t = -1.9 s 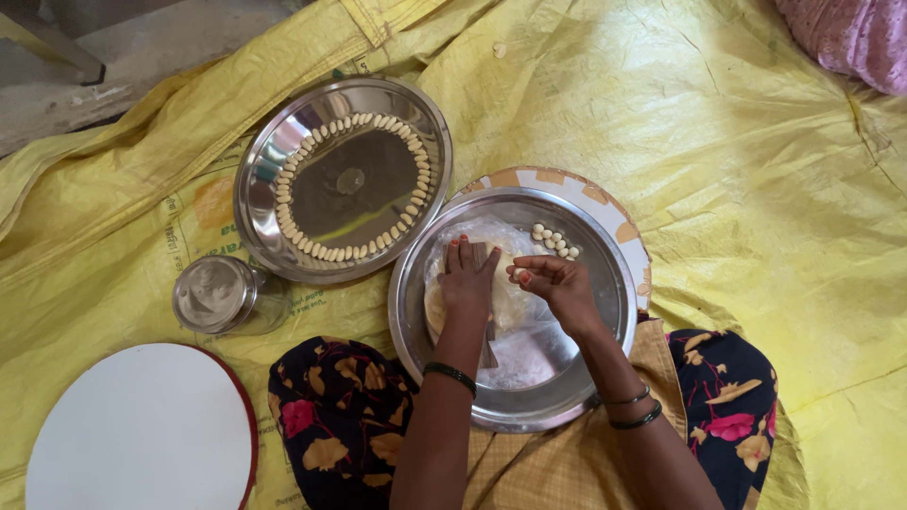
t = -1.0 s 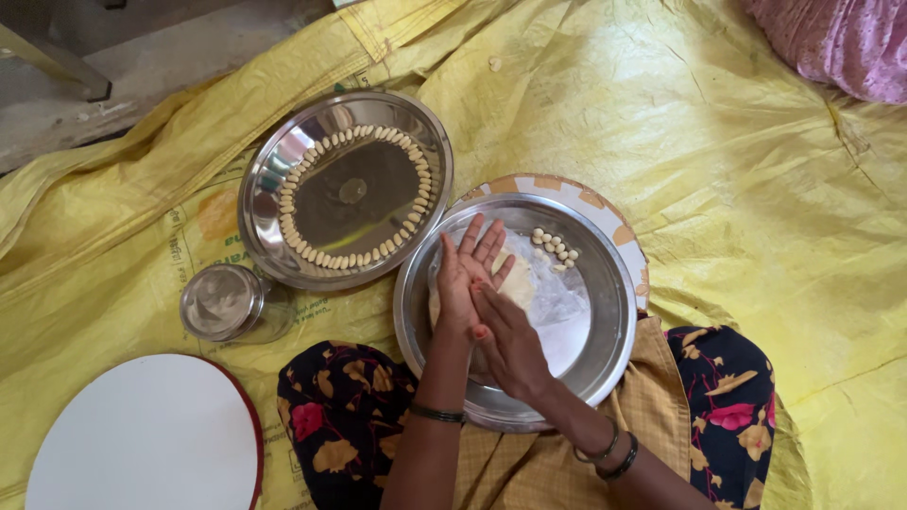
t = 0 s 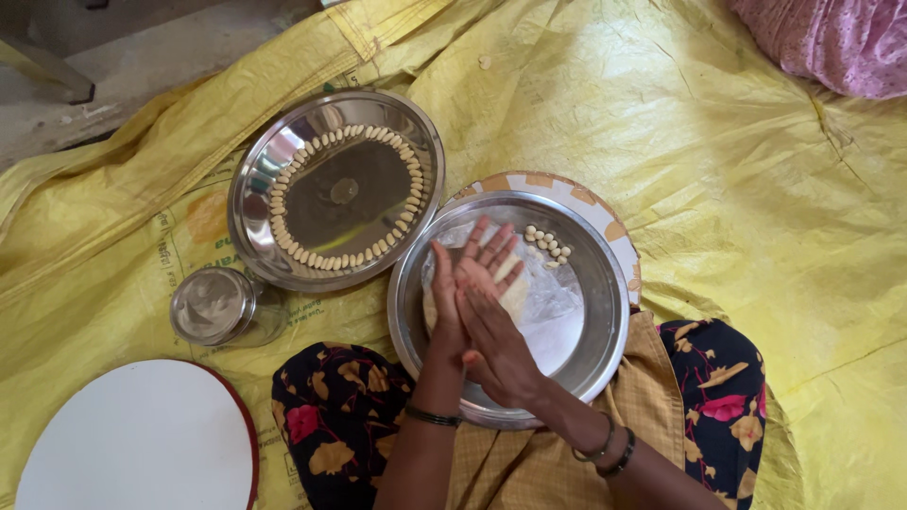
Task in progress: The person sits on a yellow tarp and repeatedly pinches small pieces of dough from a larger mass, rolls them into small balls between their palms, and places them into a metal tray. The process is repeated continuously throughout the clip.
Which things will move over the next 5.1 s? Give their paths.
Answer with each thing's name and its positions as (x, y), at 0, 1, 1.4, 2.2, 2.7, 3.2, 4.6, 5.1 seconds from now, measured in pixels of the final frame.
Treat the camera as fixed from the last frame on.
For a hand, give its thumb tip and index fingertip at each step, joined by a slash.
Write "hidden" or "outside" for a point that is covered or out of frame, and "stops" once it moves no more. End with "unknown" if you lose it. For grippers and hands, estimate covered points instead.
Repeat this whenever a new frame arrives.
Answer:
small dough ball: hidden (503, 276) (511, 279) (518, 285) (496, 273) (483, 287) hidden hidden
left hand: (430, 243)/(489, 219) (488, 261)/(505, 262) (503, 276)/(506, 274) (513, 280)/(511, 275) (487, 268)/(500, 266) (487, 266)/(493, 238) (426, 238)/(482, 212) (440, 242)/(496, 217)
right hand: (470, 341)/(469, 283) (511, 285)/(506, 266) (512, 286)/(510, 269) (522, 288)/(526, 281) (550, 268)/(543, 262) (509, 278)/(504, 256) (470, 358)/(474, 286) (475, 336)/(488, 272)

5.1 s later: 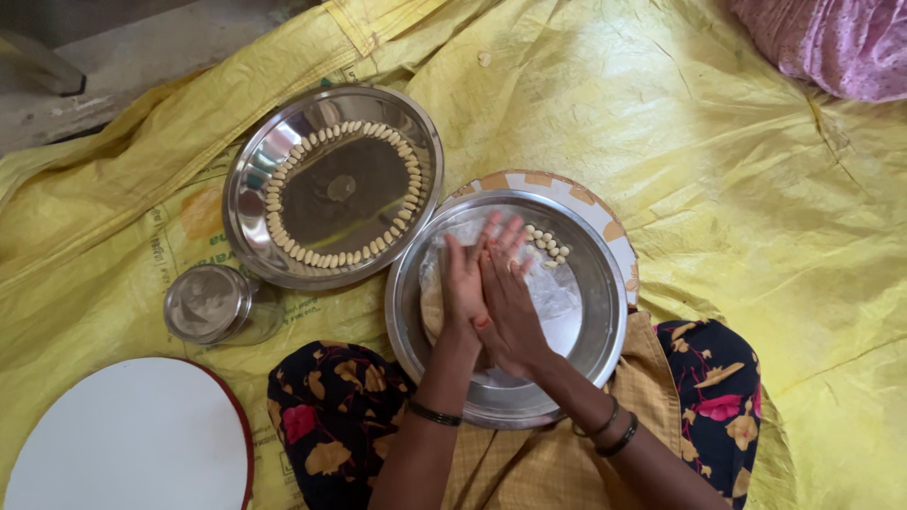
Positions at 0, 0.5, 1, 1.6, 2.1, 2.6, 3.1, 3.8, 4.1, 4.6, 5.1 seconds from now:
small dough ball: hidden hidden hidden hidden hidden hidden (507, 270) (579, 250) (569, 244) stops
left hand: (441, 236)/(496, 211) (448, 236)/(509, 217) (430, 235)/(487, 211) (438, 235)/(499, 215) (427, 237)/(486, 210) (429, 241)/(485, 218) (449, 228)/(474, 218) (488, 321)/(475, 247) (491, 322)/(479, 249) (480, 294)/(491, 239) (484, 319)/(494, 251)
right hand: (476, 329)/(488, 266) (472, 343)/(479, 272) (459, 346)/(469, 274) (464, 340)/(474, 269) (467, 346)/(469, 273) (480, 316)/(483, 257) (512, 279)/(504, 259) (579, 249)/(580, 236) (587, 248)/(579, 230) (514, 273)/(517, 256) (521, 272)/(517, 263)

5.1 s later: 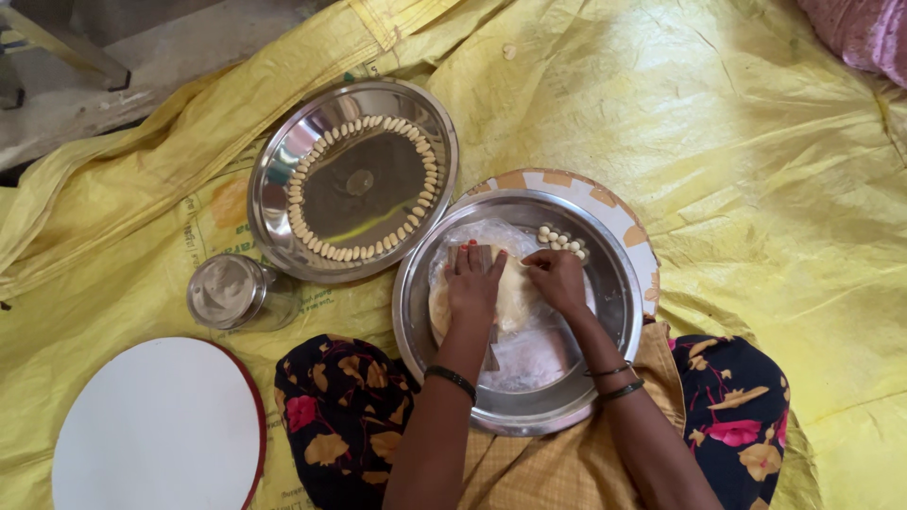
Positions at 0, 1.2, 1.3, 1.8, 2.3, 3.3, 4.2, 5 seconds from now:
left hand: (489, 315)/(503, 246) (491, 317)/(503, 248) (493, 314)/(504, 248) (491, 316)/(503, 248) (489, 311)/(500, 249) (485, 298)/(498, 248) (507, 260)/(487, 231) (418, 235)/(490, 207)
right hand: (529, 269)/(526, 259) (539, 272)/(535, 258) (540, 276)/(533, 260) (539, 267)/(537, 261) (546, 266)/(542, 255) (543, 272)/(538, 262) (548, 269)/(536, 261) (450, 344)/(468, 277)

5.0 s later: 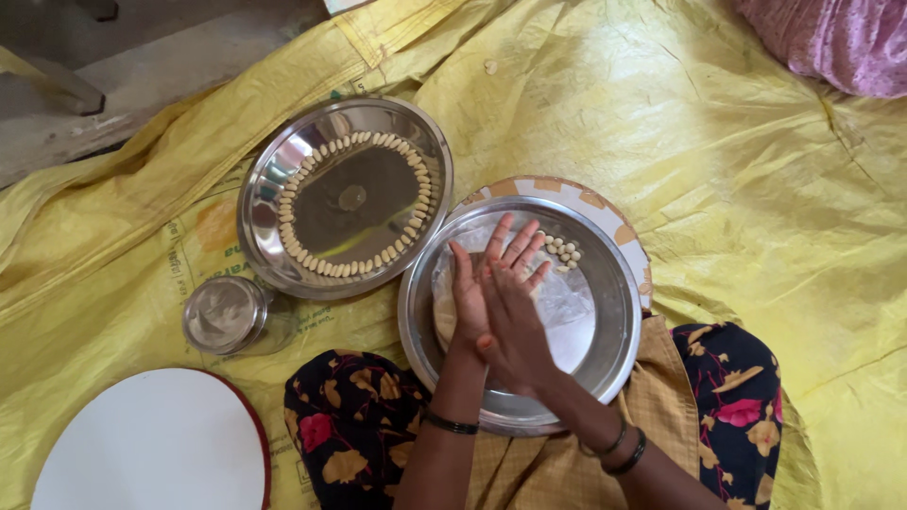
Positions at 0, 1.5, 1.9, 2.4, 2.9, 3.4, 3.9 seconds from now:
left hand: (442, 241)/(507, 212) (487, 292)/(490, 247) (487, 291)/(492, 246) (487, 288)/(490, 246) (506, 245)/(511, 239) (443, 243)/(498, 215) (431, 242)/(493, 211)
right hand: (486, 342)/(493, 279) (535, 267)/(535, 267) (551, 256)/(554, 254) (539, 278)/(540, 273) (529, 281)/(521, 273) (482, 358)/(485, 292) (484, 348)/(492, 278)

